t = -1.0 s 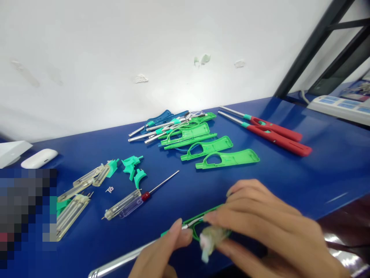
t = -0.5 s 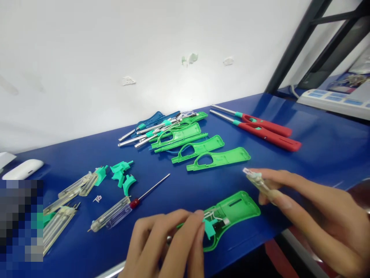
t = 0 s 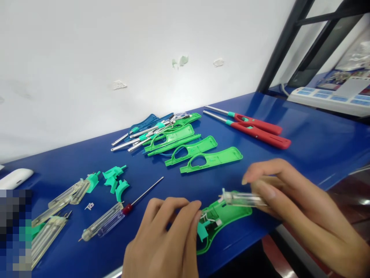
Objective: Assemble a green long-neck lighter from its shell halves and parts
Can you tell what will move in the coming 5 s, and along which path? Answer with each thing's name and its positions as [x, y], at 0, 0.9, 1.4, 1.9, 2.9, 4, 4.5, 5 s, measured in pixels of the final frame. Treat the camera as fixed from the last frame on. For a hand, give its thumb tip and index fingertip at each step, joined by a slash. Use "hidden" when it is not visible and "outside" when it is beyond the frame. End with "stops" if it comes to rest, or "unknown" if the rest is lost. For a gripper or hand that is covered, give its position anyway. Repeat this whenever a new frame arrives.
green lighter shell half with metal neck: hidden [210, 225] [211, 226] [211, 227] [210, 228] [209, 233] [207, 234] [206, 238]
clear plastic fuel tank: [244, 199] [233, 206] [228, 208] [227, 209] [226, 209] [223, 208] [222, 211] [223, 207]
right hand: [257, 185]/[243, 183] [236, 184]/[224, 185] [235, 190]/[224, 192] [233, 193]/[224, 193] [224, 191]/[216, 185] [225, 182]/[220, 184] [222, 189]/[220, 190] [224, 184]/[222, 190]

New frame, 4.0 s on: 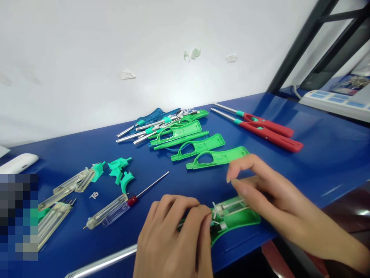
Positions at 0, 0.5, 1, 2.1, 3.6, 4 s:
clear plastic fuel tank: [232, 206] [232, 209] [233, 206] [236, 196] stops
left hand: [198, 215]/[210, 215] [195, 218]/[209, 219] [195, 216]/[209, 219] [197, 217]/[208, 216] [195, 222]/[207, 220] [195, 221]/[207, 218]
right hand: [235, 180]/[229, 182] [232, 187]/[231, 188] [235, 182]/[232, 189] [225, 187]/[225, 196] [221, 196]/[225, 202] [221, 197]/[225, 202]

